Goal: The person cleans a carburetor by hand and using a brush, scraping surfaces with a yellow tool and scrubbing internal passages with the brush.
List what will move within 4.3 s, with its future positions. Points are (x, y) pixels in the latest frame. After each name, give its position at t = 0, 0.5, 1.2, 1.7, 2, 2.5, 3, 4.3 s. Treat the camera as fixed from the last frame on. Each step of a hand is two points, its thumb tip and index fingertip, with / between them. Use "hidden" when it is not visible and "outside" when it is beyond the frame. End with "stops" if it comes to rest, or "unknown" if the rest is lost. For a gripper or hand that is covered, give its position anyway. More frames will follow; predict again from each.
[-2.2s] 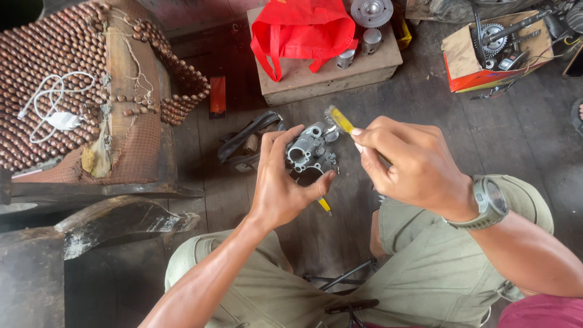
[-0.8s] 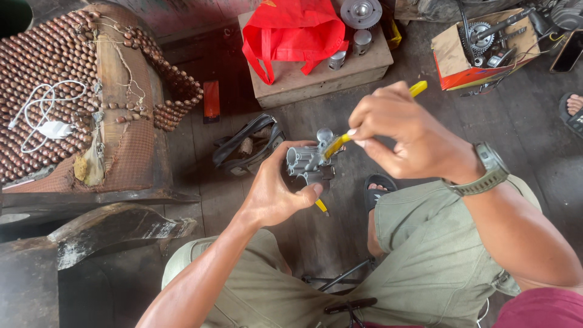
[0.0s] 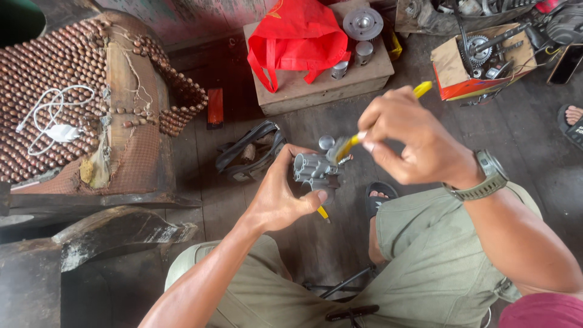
gray metal carburetor body: (314, 169) (316, 172) (307, 160) (308, 156) (306, 156) (305, 156) (304, 158) (301, 153)
yellow-handled wire brush: (375, 125) (394, 104) (374, 122) (353, 148) (345, 152) (366, 139) (359, 143) (365, 129)
left hand: (320, 194)/(312, 162) (323, 194)/(314, 162) (305, 173)/(307, 146) (320, 182)/(309, 136) (327, 186)/(305, 132) (327, 182)/(300, 133) (328, 185)/(301, 134) (275, 132)/(298, 137)
right hand: (365, 140)/(373, 148) (378, 117)/(382, 125) (374, 126)/(377, 121) (364, 151)/(364, 148) (358, 152)/(358, 153) (354, 147)/(358, 154) (348, 153)/(353, 161) (355, 128)/(351, 126)

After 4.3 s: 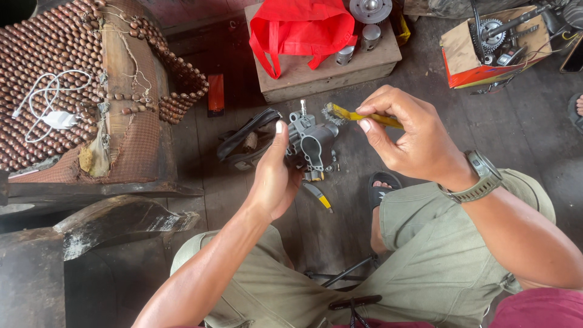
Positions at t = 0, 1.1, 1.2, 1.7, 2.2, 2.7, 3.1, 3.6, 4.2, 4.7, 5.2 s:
yellow-handled wire brush: (376, 118) (369, 139) (371, 142) (364, 156) (365, 142) (367, 141) (369, 150) (364, 154) (372, 135) (376, 139) (369, 164)
left hand: (281, 121)/(304, 126) (290, 127)/(291, 134) (292, 127)/(292, 135) (301, 130)/(284, 132) (290, 130)/(288, 122) (284, 127)/(289, 122) (299, 140)/(296, 132) (299, 137)/(293, 128) (305, 149)/(286, 128) (304, 155)/(295, 125) (282, 135)/(307, 129)
right hand: (366, 117)/(361, 115) (365, 143)/(354, 136) (368, 146)/(353, 136) (370, 166)/(343, 155) (367, 148)/(365, 141) (353, 147)/(352, 136) (349, 150)/(341, 143) (344, 150)/(340, 140) (349, 136)/(334, 131) (353, 139)/(334, 135) (355, 165)/(340, 153)

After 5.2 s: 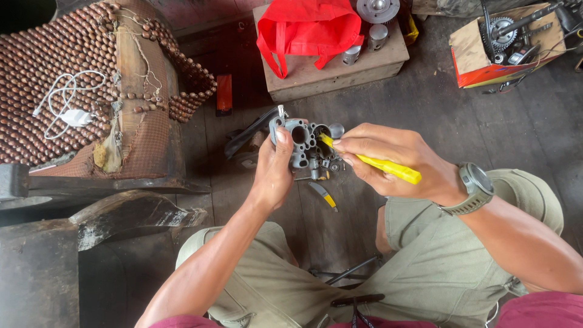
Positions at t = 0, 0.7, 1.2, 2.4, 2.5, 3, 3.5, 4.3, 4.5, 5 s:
gray metal carburetor body: (305, 141) (296, 137) (304, 142) (302, 136) (295, 131) (292, 142) (299, 141) (304, 144) stops
yellow-handled wire brush: (366, 159) (409, 155) (368, 172) (363, 155) (367, 155) (417, 154) (375, 185) (364, 160) (368, 153) (401, 136)
left hand: (282, 130)/(309, 125) (261, 114)/(307, 124) (283, 122)/(316, 123) (300, 139)/(299, 122) (301, 132)/(292, 118) (258, 128)/(293, 120) (280, 133)/(303, 120) (279, 130)/(298, 120) (278, 132)/(298, 123) (278, 123)/(309, 128)
right hand: (353, 161)/(338, 149) (392, 137)/(387, 131) (349, 171)/(344, 161) (343, 145)/(339, 138) (350, 141)/(347, 140) (400, 143)/(386, 130) (356, 175)/(350, 165) (343, 157)/(341, 156) (345, 151)/(339, 150) (379, 131)/(370, 129)

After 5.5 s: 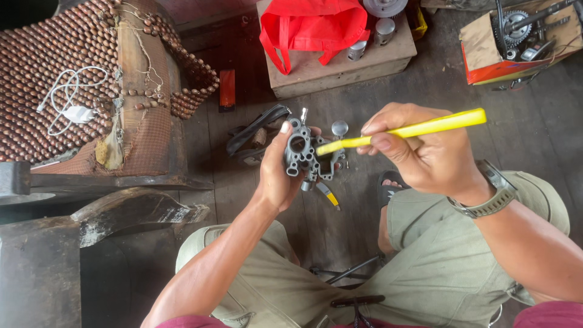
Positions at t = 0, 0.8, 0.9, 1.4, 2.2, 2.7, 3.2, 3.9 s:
yellow-handled wire brush: (394, 134) (407, 128) (430, 105) (406, 146) (418, 192) (361, 182) (358, 192) (418, 168)
left hand: (286, 123)/(322, 133) (302, 125)/(331, 145) (302, 130)/(328, 144) (297, 125)/(328, 140) (287, 126)/(329, 136) (292, 123)/(323, 135) (292, 122)/(316, 131) (283, 117)/(320, 126)
right hand: (378, 139)/(369, 133) (388, 136)/(379, 130) (406, 98)/(402, 96) (383, 147)/(379, 137) (406, 195)/(408, 177) (354, 174)/(346, 165) (355, 179)/(335, 173) (401, 158)/(403, 155)

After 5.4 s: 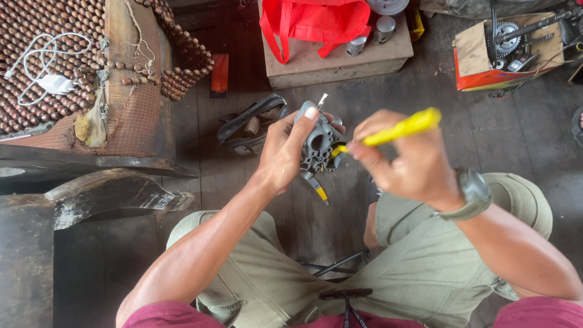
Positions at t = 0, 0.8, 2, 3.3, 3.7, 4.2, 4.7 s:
gray metal carburetor body: (319, 143) (313, 134) (306, 128) (300, 119) (293, 112) (303, 116) (301, 120)
yellow-handled wire brush: (383, 137) (374, 176) (368, 158) (377, 143) (368, 128) (356, 137) (348, 128)
left hand: (314, 107)/(334, 126) (295, 99)/(325, 109) (284, 106)/(313, 109) (292, 108)/(299, 104) (289, 107)/(288, 99) (318, 125)/(300, 97) (303, 120)/(307, 106)
right hand: (351, 146)/(361, 141) (355, 162)/(355, 162) (348, 157)/(350, 157) (358, 139)/(348, 138) (363, 138)/(363, 129) (364, 144)/(345, 135) (364, 137)/(348, 124)

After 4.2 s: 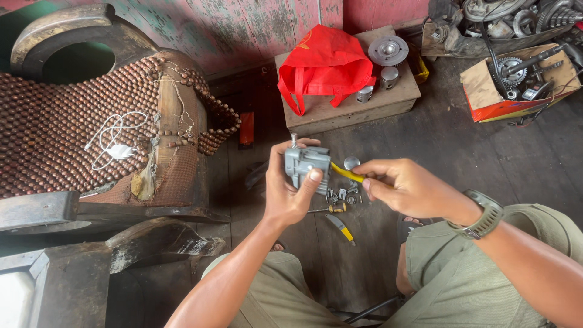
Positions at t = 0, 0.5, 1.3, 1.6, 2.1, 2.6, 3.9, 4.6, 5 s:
gray metal carburetor body: (307, 165) (307, 168) (312, 171) (317, 170) (325, 172) (323, 174) (321, 172) (328, 174) (328, 174)
yellow-handled wire brush: (361, 179) (351, 171) (356, 174) (356, 183) (371, 177) (356, 172) (352, 173) (356, 177) (359, 178)
left hand: (320, 172)/(304, 150) (308, 168)/(312, 156) (320, 176)/(313, 153) (330, 185)/(314, 156) (337, 184)/(322, 159) (334, 182)/(320, 160) (333, 179)/(324, 162) (343, 190)/(325, 162) (342, 188)/(325, 161)
right hand: (369, 184)/(350, 177) (365, 178)/(351, 167) (364, 178)/(352, 170) (364, 186)/(348, 184) (365, 179)/(363, 176) (362, 178)/(366, 183) (366, 178)/(369, 186) (359, 179)/(359, 191) (360, 179)/(362, 185)

